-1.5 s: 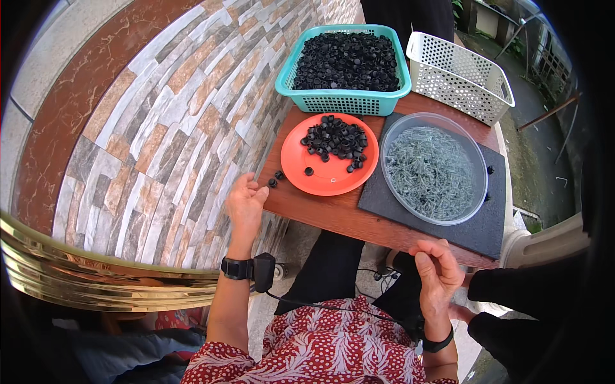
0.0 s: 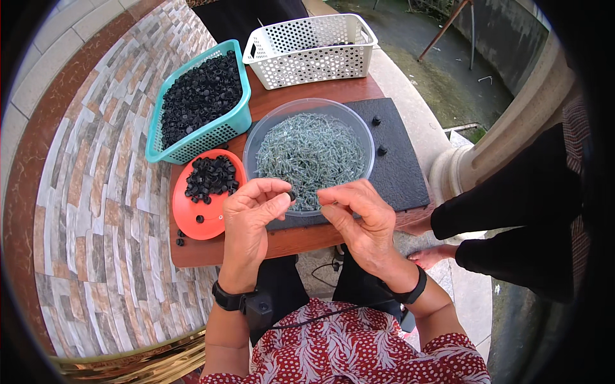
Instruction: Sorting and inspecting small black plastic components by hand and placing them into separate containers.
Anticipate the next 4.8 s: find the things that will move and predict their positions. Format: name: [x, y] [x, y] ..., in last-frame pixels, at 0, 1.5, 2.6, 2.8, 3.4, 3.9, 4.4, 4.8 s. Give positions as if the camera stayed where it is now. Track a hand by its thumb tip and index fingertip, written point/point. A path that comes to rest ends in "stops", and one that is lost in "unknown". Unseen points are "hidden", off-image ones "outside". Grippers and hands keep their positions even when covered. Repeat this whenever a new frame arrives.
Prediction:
small black plastic disc: [291, 196] [286, 227] [293, 171] [290, 170] [282, 165] [294, 193] [296, 199] [297, 206]
small translucent pin: hidden hidden hidden [298, 170] [291, 175] [303, 196] [303, 203] hidden
left hand: [287, 196]/[286, 185] [280, 227]/[285, 219] [299, 176]/[292, 167] [293, 174]/[286, 165] [280, 164]/[278, 159] [287, 198]/[290, 184] [293, 205]/[292, 190] [296, 209]/[296, 195]
right hand: [327, 210]/[325, 195] [312, 177]/[318, 174] [307, 186]/[303, 164] [304, 188]/[299, 165] [303, 187]/[303, 176] [319, 201]/[319, 199] [321, 208]/[324, 204] [310, 208]/[314, 207]

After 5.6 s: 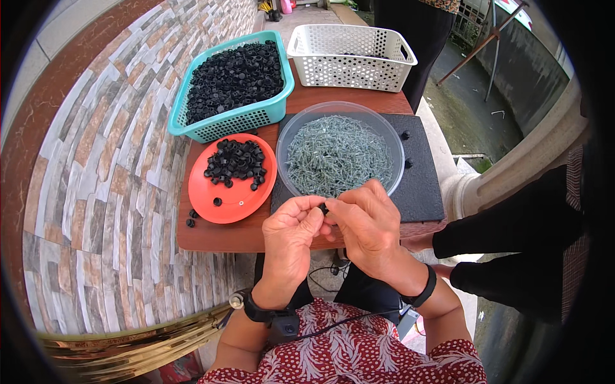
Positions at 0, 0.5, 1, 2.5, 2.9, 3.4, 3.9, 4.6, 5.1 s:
small black plastic disc: [323, 207] [275, 228] [227, 246] [291, 212] [317, 217] [314, 226] [335, 223] [332, 220] [328, 221]
black plastic ring housing: [217, 202] [217, 202] [218, 202] [311, 216] [344, 218] [344, 221] [348, 225] [343, 222] [340, 221]
small translucent pin: hidden [278, 226] [229, 244] [295, 209] [322, 214] [322, 224] hidden hidden hidden
left hand: [318, 208]/[323, 200] [269, 230]/[278, 223] [221, 249]/[228, 241] [283, 216]/[285, 205] [309, 221]/[315, 209] [307, 227]/[304, 215] [329, 232]/[324, 219] [330, 226]/[323, 216] [325, 223]/[321, 213]
right hand: [338, 222]/[332, 202] [304, 200]/[295, 185] [234, 200]/[228, 196] [317, 223]/[316, 208] [349, 226]/[349, 206] [347, 224]/[334, 206] [350, 227]/[342, 210] [344, 228]/[340, 211] [340, 229]/[337, 212]

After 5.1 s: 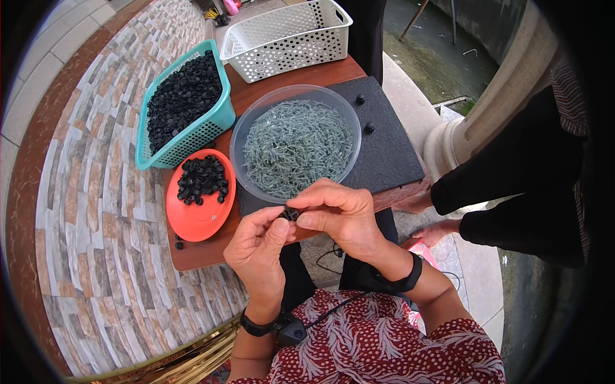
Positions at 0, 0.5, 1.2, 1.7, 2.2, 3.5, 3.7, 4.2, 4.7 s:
small black plastic disc: [285, 215] [288, 217] [300, 214] hidden hidden hidden hidden hidden hidden
black plastic ring housing: [292, 213] [295, 215] [303, 212] [299, 215] [301, 216] [299, 225] stops
left hand: [282, 218]/[278, 209] [286, 223]/[279, 210] [298, 222]/[288, 216] [293, 225]/[286, 218] [297, 225]/[291, 218] [301, 233]/[284, 225] [302, 237]/[284, 220] [301, 233]/[282, 215] [302, 240]/[279, 220]

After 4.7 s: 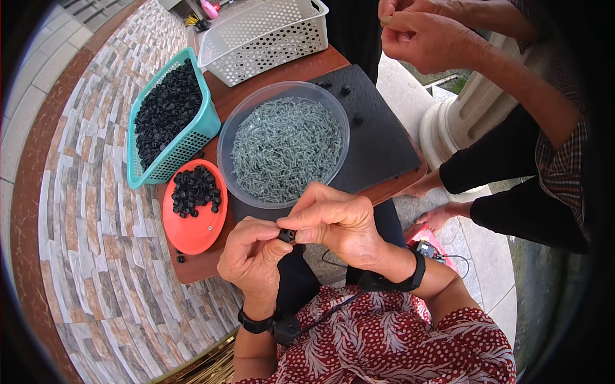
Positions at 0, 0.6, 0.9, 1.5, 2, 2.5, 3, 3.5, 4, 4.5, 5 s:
left hand: [294, 247]/[270, 229] [288, 245]/[269, 227] [290, 241]/[271, 227] [288, 239]/[271, 224] [285, 236]/[272, 224] [287, 234]/[270, 217] [287, 234]/[270, 219] [286, 234]/[275, 228] [283, 233]/[272, 227] [278, 235]/[271, 230] [278, 232]/[271, 230]
right hand: [295, 241]/[283, 223] [298, 239]/[283, 223] [300, 237]/[285, 224] [300, 233]/[286, 218] [299, 234]/[285, 220] [300, 228]/[284, 218] [299, 227]/[285, 216] [297, 229]/[284, 217] [297, 230]/[283, 219] [294, 230]/[282, 217] [293, 234]/[282, 217]

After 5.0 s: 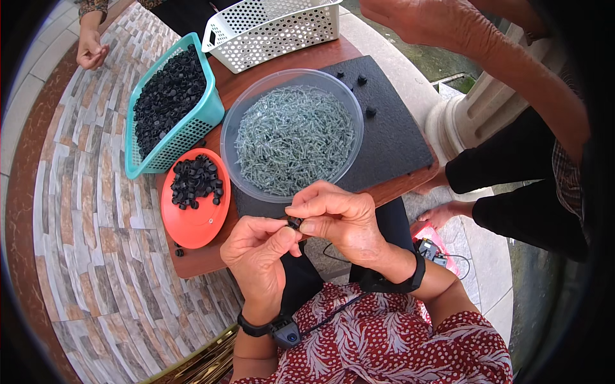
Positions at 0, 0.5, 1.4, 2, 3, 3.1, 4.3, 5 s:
black plastic ring housing: [294, 224] [294, 224] [295, 222] [294, 214] [294, 219] [294, 219] [299, 233] [279, 228]
left hand: [286, 228]/[279, 226] [291, 226]/[276, 224] [300, 231]/[279, 223] [293, 225]/[280, 215] [294, 228]/[279, 207] [294, 228]/[280, 207] [314, 241]/[295, 218] [279, 232]/[278, 215]
right hand: [302, 230]/[291, 212] [302, 229]/[290, 213] [303, 228]/[292, 212] [302, 222]/[299, 204] [304, 228]/[296, 210] [304, 228]/[296, 210] [311, 233]/[306, 222] [293, 236]/[291, 224]

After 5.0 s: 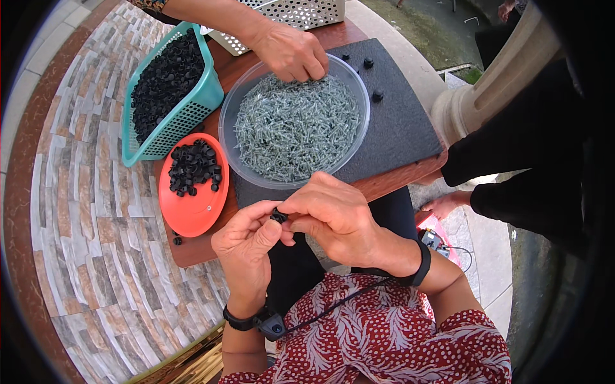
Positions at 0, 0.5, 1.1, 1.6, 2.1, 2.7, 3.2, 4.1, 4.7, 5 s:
black plastic ring housing: [279, 216] [275, 210] [277, 209] [273, 218] [274, 221] [275, 225] [265, 226] [257, 226] stops
left hand: [279, 221]/[279, 202] [266, 211]/[271, 200] [272, 211]/[270, 195] [261, 214]/[270, 204] [271, 226]/[273, 215] [269, 228]/[276, 211] [255, 229]/[267, 213] [246, 228]/[258, 214] [244, 237]/[254, 212] [247, 232]/[256, 205]
right hand: [294, 225]/[292, 212] [286, 221]/[280, 203] [286, 213]/[277, 202] [282, 223]/[273, 209] [285, 228]/[277, 219] [285, 231]/[270, 215] [280, 238]/[270, 217] [273, 238]/[267, 219] [270, 243]/[259, 209] [269, 240]/[256, 209]

